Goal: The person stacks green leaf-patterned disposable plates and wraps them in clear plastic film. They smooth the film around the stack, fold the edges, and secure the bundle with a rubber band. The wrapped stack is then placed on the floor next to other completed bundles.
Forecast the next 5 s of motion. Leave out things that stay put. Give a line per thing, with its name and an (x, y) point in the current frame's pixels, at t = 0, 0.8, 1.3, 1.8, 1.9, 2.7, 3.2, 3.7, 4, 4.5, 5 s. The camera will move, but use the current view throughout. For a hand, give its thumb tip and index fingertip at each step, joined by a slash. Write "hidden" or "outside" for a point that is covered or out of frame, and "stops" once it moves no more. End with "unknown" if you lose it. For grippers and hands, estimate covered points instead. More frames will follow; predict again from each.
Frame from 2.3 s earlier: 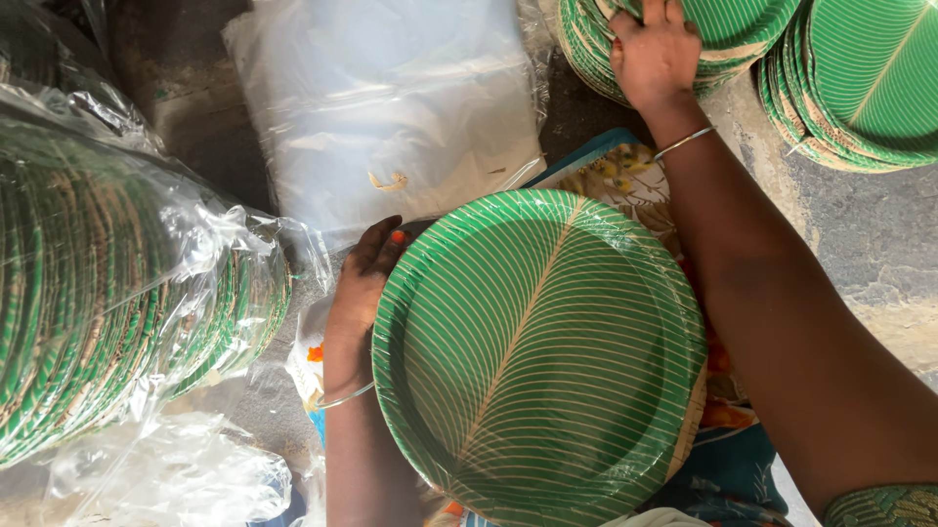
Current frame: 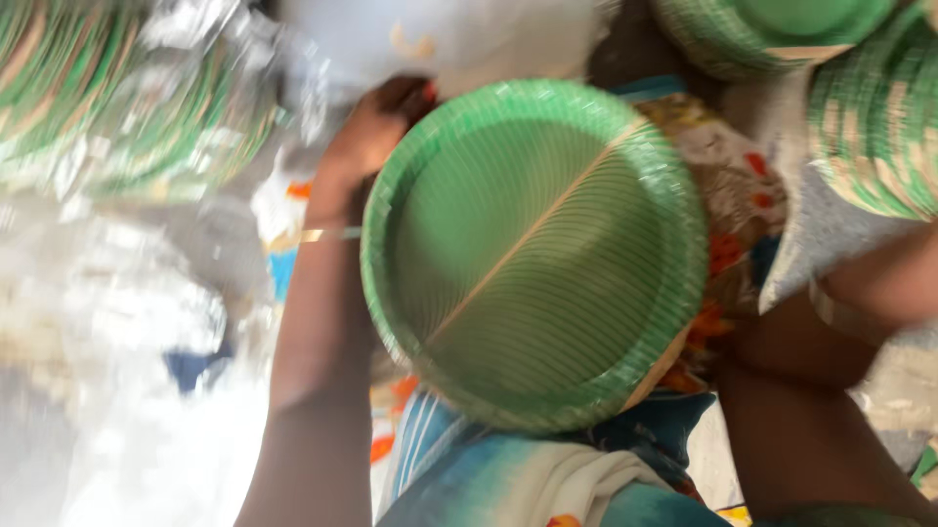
stack of green leaf-patterned plates: (533, 255) (542, 268) (534, 260) (538, 251) (537, 251) (533, 248) (536, 283) stops
clear plastic bag: (440, 37) (440, 37) outside outside outside outside outside (512, 6) (597, 32) outside outside
left hand: (428, 96)/(424, 85) (471, 78)/(503, 94) (465, 26)/outside (454, 70)/(439, 54) (459, 62)/(446, 50) (441, 31)/(428, 30) outside (388, 48)/(408, 27) outside outside outside
right hand: (907, 153)/(927, 147) (420, 279)/(392, 197) (441, 274)/(419, 201) (438, 277)/(419, 205) (438, 277)/(419, 205) (440, 266)/(422, 194) (465, 221)/(438, 185) (618, 21)/outside (496, 95)/(505, 80) outside outside

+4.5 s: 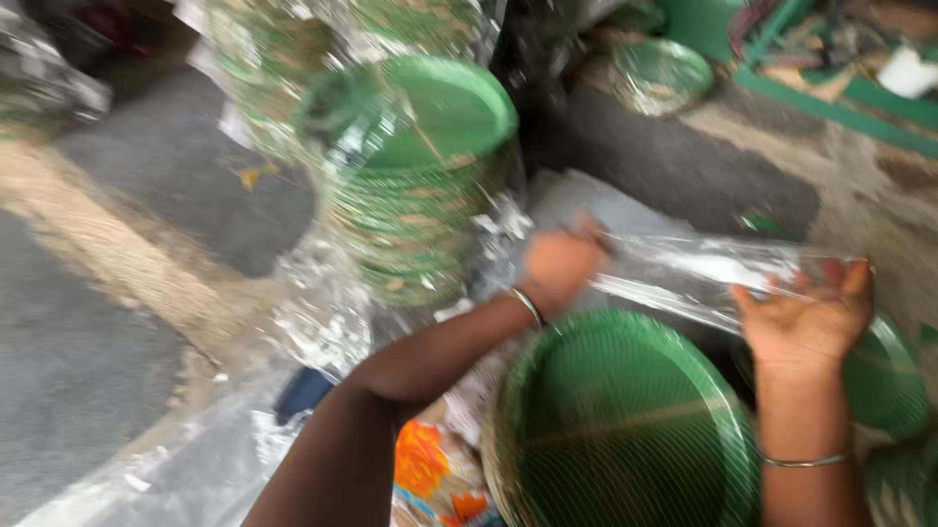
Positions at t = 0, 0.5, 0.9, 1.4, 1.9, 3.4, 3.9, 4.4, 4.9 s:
stack of green leaf-patterned plates: (626, 432) (626, 432) (609, 481) (623, 514) (616, 480) (582, 497) (589, 474) (593, 498) (671, 336)
clear plastic bag: (703, 275) (655, 268) (617, 289) (601, 314) (600, 317) (628, 367) (603, 390) (605, 432) (674, 362)
left hand: (587, 251)/(585, 239) (505, 216)/(495, 213) (488, 330)/(532, 286) (500, 386)/(523, 359) (536, 323)/(532, 320) (486, 382)/(459, 398) (468, 458)/(450, 444) outside/(447, 519) unknown
right hand: (863, 272)/(815, 259) (880, 302)/(847, 296) (766, 390)/(733, 365) (749, 499)/outside (558, 453)/(565, 386) outside outside/(755, 513) outside (857, 472)/(852, 478)

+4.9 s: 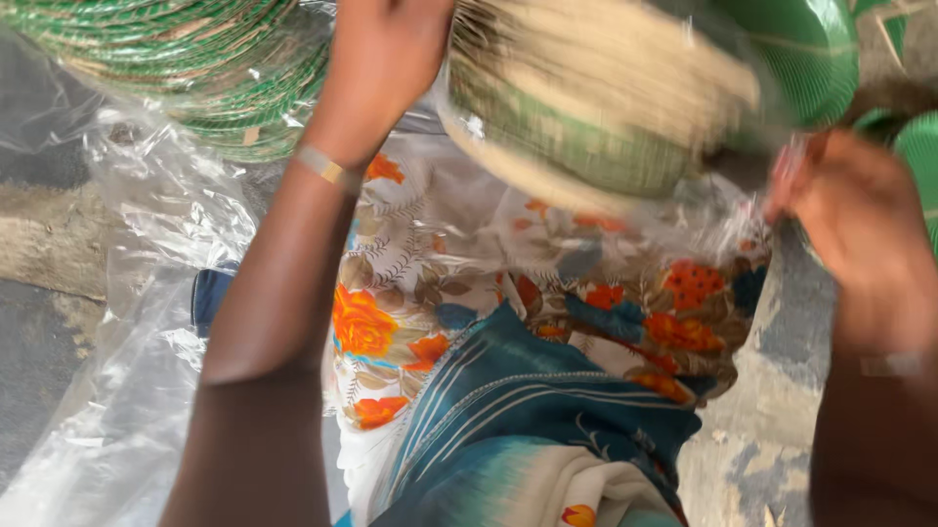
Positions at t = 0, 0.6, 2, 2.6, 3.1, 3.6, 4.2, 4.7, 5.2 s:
stack of green leaf-patterned plates: (601, 95) (575, 131) (491, 82) hidden hidden hidden hidden hidden hidden
clear plastic bag: (608, 124) (589, 130) (481, 98) hidden hidden hidden hidden hidden hidden
stack of green leaf-patterned plates: hidden hidden hidden hidden (734, 86) (737, 69) (558, 61) (443, 7) (462, 29)
right hand: (790, 183)/(784, 190) (629, 208)/(657, 187) (586, 195)/(572, 175) (393, 63)/(385, 70) (812, 87)/(785, 112) (804, 75)/(798, 93) (684, 139)/(682, 114) (707, 69)/outside (688, 111)/outside

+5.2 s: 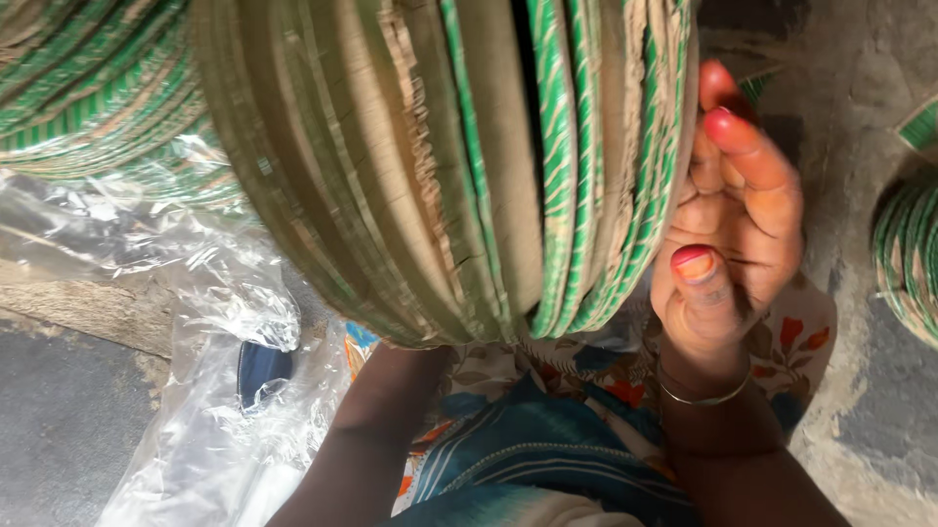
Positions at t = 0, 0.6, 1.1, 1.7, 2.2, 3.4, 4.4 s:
stack of green leaf-patterned plates: (454, 154) (451, 171) (473, 183) (483, 198) (504, 179) (516, 205) (495, 169)
right hand: (687, 260)/(723, 127) (649, 284)/(726, 163) (675, 297)/(717, 238) (670, 289)/(749, 229) (728, 269)/(756, 226) (623, 325)/(713, 270) (590, 298)/(619, 293)

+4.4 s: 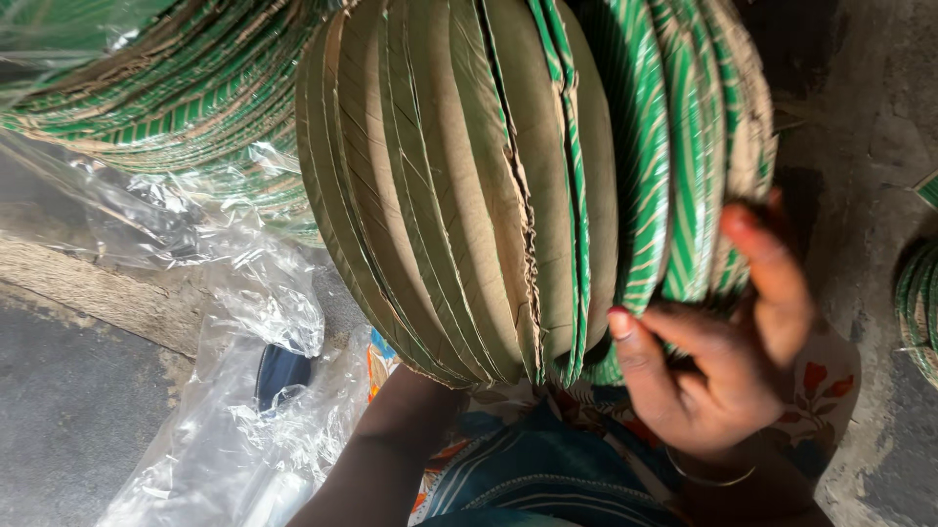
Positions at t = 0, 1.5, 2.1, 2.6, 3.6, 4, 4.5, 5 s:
stack of green leaf-patterned plates: (535, 190) (577, 215) (592, 176) (603, 166) (639, 169) (648, 167) (654, 180) (650, 164)
right hand: (618, 316)/(647, 313) (613, 322)/(767, 230) (616, 313)/(760, 217) (610, 327)/(755, 208) (614, 315)/(658, 268) (602, 326)/(659, 269) (611, 323)/(665, 289) (591, 323)/(659, 290)

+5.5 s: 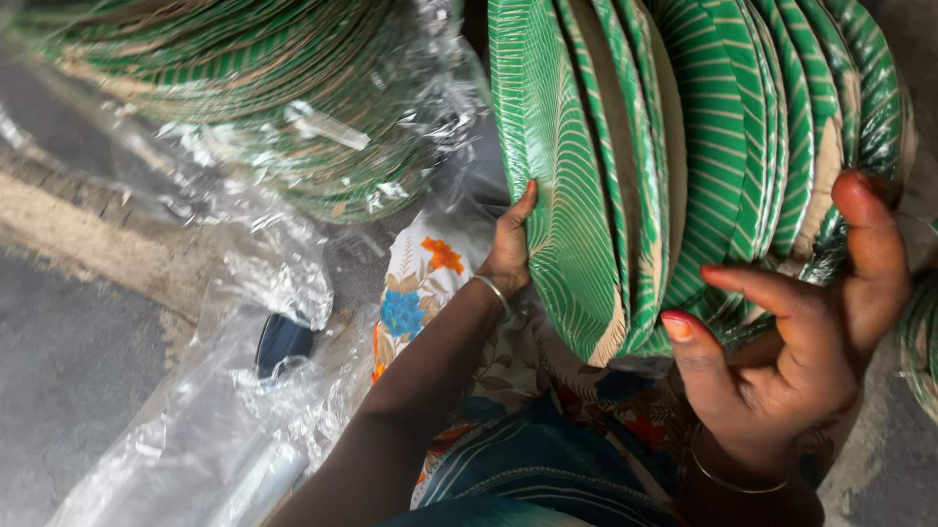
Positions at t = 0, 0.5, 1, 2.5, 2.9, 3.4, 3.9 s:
stack of green leaf-patterned plates: (689, 168) (652, 378) (623, 385) (555, 344) stops
left hand: (530, 184)/(569, 187) (545, 253)/(557, 236) (509, 284)/(524, 225) (487, 214)/(486, 189) (489, 215)/(490, 195) stops
right hand: (655, 315)/(724, 269) (832, 399)/(881, 317) (768, 337)/(808, 308) unknown

